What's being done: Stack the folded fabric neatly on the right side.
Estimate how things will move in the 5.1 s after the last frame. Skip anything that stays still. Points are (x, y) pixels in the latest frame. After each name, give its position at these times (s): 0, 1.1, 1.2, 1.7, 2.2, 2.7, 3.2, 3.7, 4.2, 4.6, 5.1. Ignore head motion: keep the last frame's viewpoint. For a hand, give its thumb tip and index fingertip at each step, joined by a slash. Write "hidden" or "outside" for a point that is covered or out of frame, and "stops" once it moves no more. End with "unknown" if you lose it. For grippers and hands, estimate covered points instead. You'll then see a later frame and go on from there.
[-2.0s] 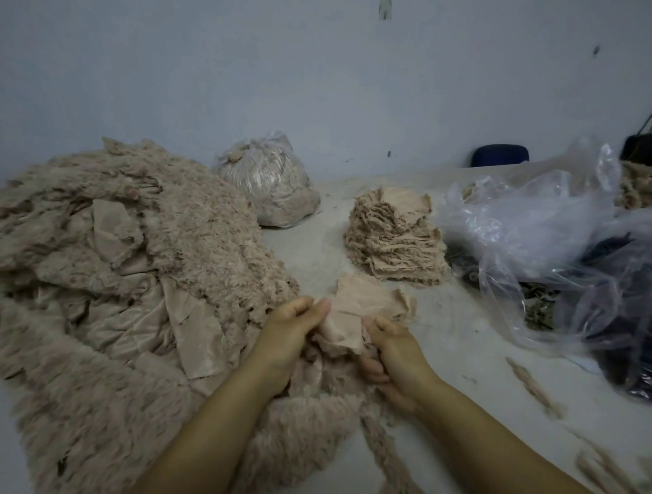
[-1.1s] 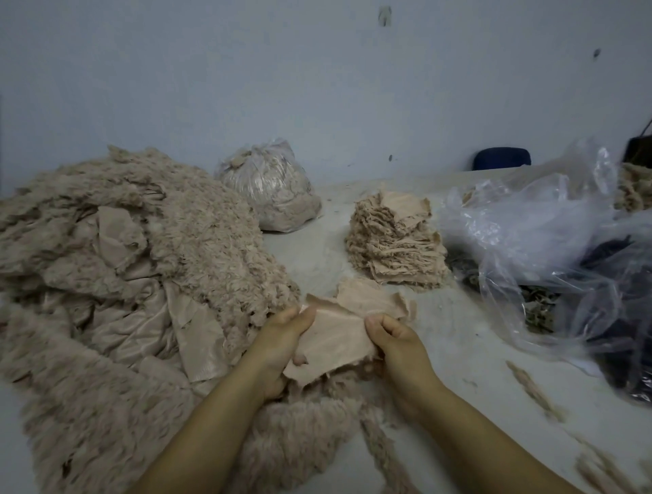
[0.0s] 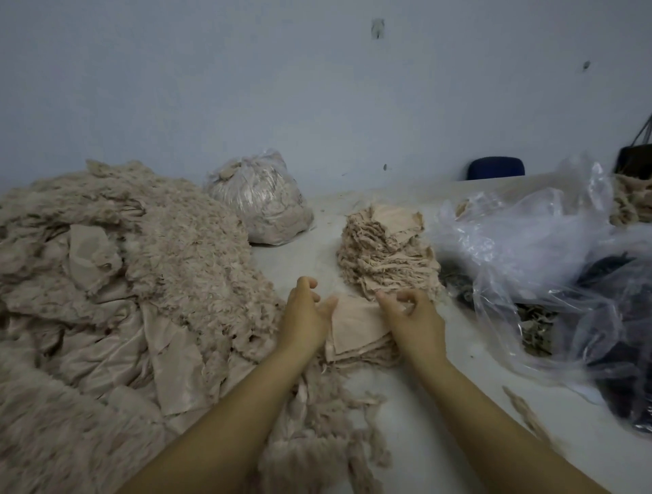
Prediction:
large beige furry fabric sheet: (122, 326) (118, 325) (119, 323) (114, 330) (111, 333) (107, 337) (102, 336) (101, 334) (109, 334) stops
small beige fabric piece: hidden (311, 401) (310, 397) (342, 374) (355, 378) (377, 362) (314, 365) (281, 357) (349, 349) (357, 340) (361, 346)
left hand: (330, 289)/(315, 280) (279, 373)/(275, 399) (275, 352)/(275, 379) (329, 400)/(294, 416) (320, 394)/(279, 404) (327, 399)/(298, 423) (309, 324)/(337, 325) (274, 313)/(282, 312) (321, 337)/(334, 353) (308, 346)/(333, 345) (340, 356)/(345, 368)
right hand: (382, 290)/(393, 301) (315, 372)/(328, 393) (320, 369)/(331, 397) (359, 324)/(361, 352) (383, 315)/(375, 338) (417, 308)/(401, 318) (334, 346)/(337, 337) (297, 423)/(325, 436) (373, 324)/(361, 331) (379, 309)/(370, 315) (391, 323)/(381, 337)

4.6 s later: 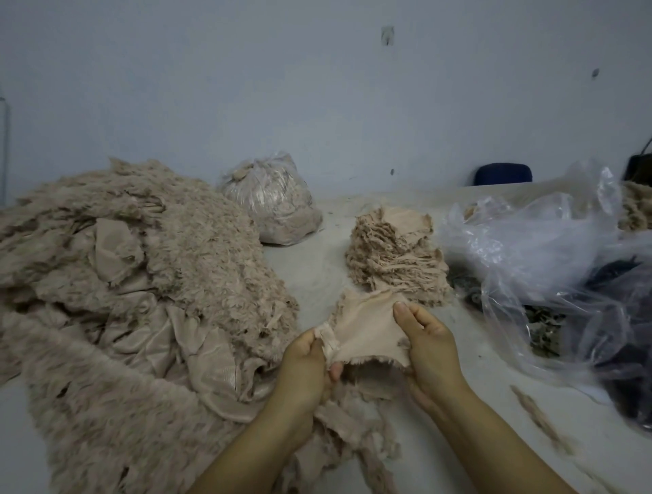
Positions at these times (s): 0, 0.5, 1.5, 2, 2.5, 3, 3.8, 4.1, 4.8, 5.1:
small beige fabric piece: (369, 334) (372, 341) (384, 353) (417, 350) (397, 345) (374, 322) (357, 323) (355, 323) (375, 322) (375, 322)
left hand: (320, 340)/(345, 339) (352, 349)/(357, 361) (373, 363)/(377, 379) (365, 366)/(361, 391) (382, 360)/(384, 368) (345, 317)/(333, 293) (342, 339)/(337, 316) (334, 345)/(351, 337) (298, 461)/(275, 458) (318, 381)/(304, 398)
right hand: (390, 305)/(382, 311) (401, 320)/(392, 332) (409, 320)/(399, 334) (450, 309)/(437, 319) (409, 298)/(402, 316) (379, 289)/(386, 298) (359, 324)/(349, 311) (348, 340)/(339, 306) (355, 382)/(368, 384) (389, 354)/(390, 367)

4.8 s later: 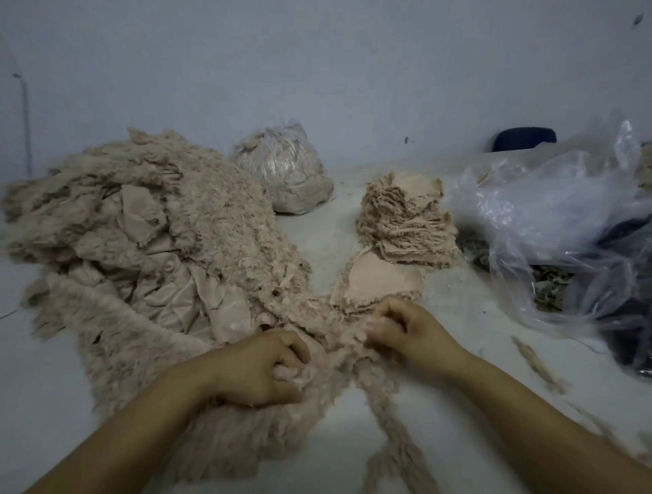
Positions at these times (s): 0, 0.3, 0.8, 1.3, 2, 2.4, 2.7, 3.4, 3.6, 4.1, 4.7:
small beige fabric piece: hidden (358, 331) (321, 367) (358, 347) (369, 342) (378, 337) (378, 339) (336, 316) (335, 317) (366, 321) (380, 281)
left hand: (311, 394)/(292, 391) (328, 327)/(316, 340) (335, 329)/(325, 341) (310, 349)/(291, 351) (330, 303)/(327, 304) (371, 309)/(362, 332) (372, 319)/(352, 339) (326, 276)/(319, 295) (342, 284)/(333, 301) (359, 283)/(354, 307) (363, 273)/(382, 304)
right hand: (363, 330)/(374, 331) (395, 305)/(396, 316) (333, 335)/(348, 338) (375, 303)/(383, 308) (364, 312)/(347, 320) (379, 298)/(361, 298) (387, 309)/(382, 318) (362, 335)/(375, 345) (372, 347)/(377, 357) (364, 285)/(355, 296) (388, 274)/(378, 271)

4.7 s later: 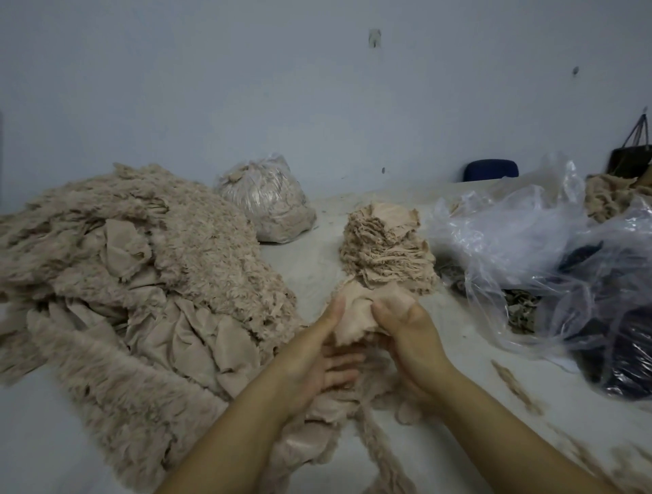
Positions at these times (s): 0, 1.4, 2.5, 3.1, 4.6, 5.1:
large beige furry fabric sheet: (143, 311) (143, 311) (146, 306) (148, 306) (151, 301) (156, 305)
short stack of beige fabric pieces: (367, 311) (373, 317) (405, 296) stops
small beige fabric piece: (365, 311) (375, 297) (411, 282) stops
small beige fabric piece: hidden hidden (306, 399) (319, 337) (319, 339) (359, 326)
left hand: (348, 303)/(367, 332) (361, 299)/(354, 305) (280, 401)/(280, 408) (289, 322)/(302, 329) (292, 331)/(305, 326) (342, 327)/(337, 320)
right hand: (372, 303)/(362, 300) (387, 298)/(392, 281) (376, 388)/(357, 360) (389, 371)/(353, 372) (333, 323)/(334, 357) (359, 314)/(361, 315)

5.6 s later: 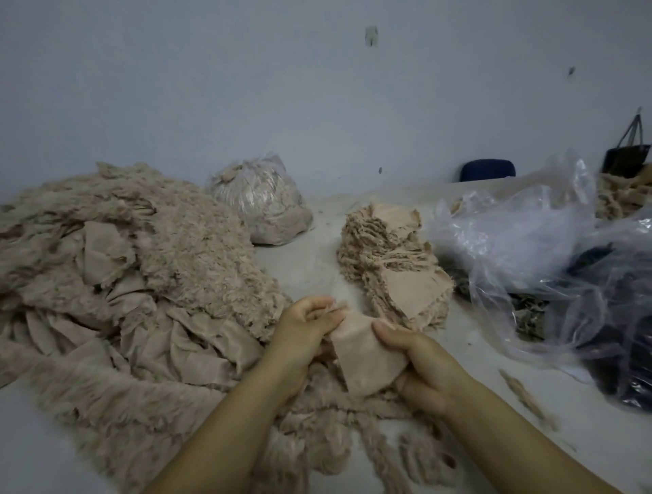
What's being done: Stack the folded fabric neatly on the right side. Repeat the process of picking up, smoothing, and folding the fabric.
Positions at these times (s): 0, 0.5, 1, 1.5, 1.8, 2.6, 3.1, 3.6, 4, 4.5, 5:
large beige furry fabric sheet: (132, 316) (132, 316) (132, 316) (135, 313) (135, 308) (126, 320) (130, 325) (130, 326) stops
small beige fabric piece: (365, 353) (386, 336) (395, 287) (402, 291) stops
small beige fabric piece: hidden hidden hidden hidden hidden (322, 378) (354, 378) (384, 361) (397, 355) (344, 334) (319, 362)
left hand: (341, 312)/(341, 302) (386, 303)/(373, 302) (362, 270)/(361, 272) (299, 390)/(307, 381) (270, 447)/(238, 473) (311, 397)/(308, 365) (330, 358)/(326, 368) (298, 398)/(303, 400) (322, 431)/(298, 442) (328, 351)/(318, 387) (309, 375)/(298, 402)
right hand: (370, 323)/(349, 320) (379, 298)/(385, 304) (409, 278)/(416, 277) (357, 411)/(365, 396) (336, 379)/(356, 409) (351, 395)/(329, 387) (355, 341)/(369, 349) (400, 320)/(406, 339) (413, 296)/(414, 313) (364, 274)/(354, 287) (333, 323)/(332, 323)

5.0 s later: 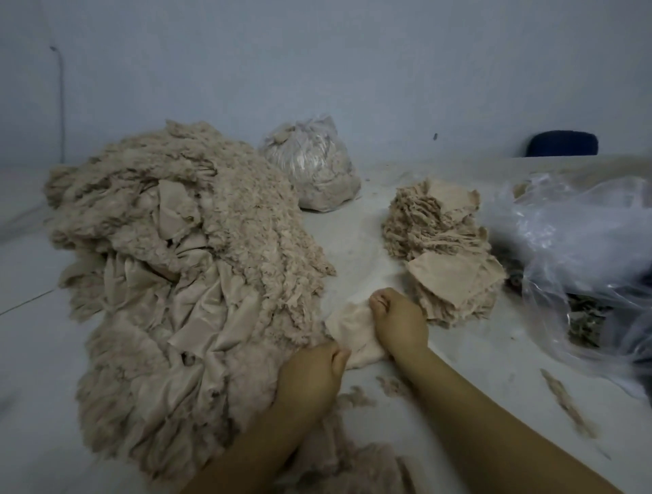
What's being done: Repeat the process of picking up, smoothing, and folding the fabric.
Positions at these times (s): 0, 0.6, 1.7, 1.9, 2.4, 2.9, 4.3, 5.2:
large beige furry fabric sheet: (194, 280) (194, 280) (190, 277) (190, 272) (184, 271) stops
small beige fabric piece: (357, 332) (362, 320) (367, 304) (367, 304) (367, 304) (367, 304) (367, 304) hidden
small beige fabric piece: hidden hidden hidden (316, 406) (300, 414) (303, 371) (356, 332) (366, 307)
left hand: (348, 344)/(335, 366) (355, 364)/(338, 381) (321, 361)/(332, 355) (308, 422)/(306, 411) (300, 354)/(287, 367) (313, 327)/(304, 339) (332, 308)/(334, 329) (355, 281)/(351, 279)
right hand: (373, 298)/(371, 297) (343, 341)/(349, 311) (405, 425)/(376, 390) (355, 382)/(347, 377) (371, 420)/(412, 443) (370, 421)/(367, 401) (396, 305)/(384, 324) (376, 305)/(362, 305)

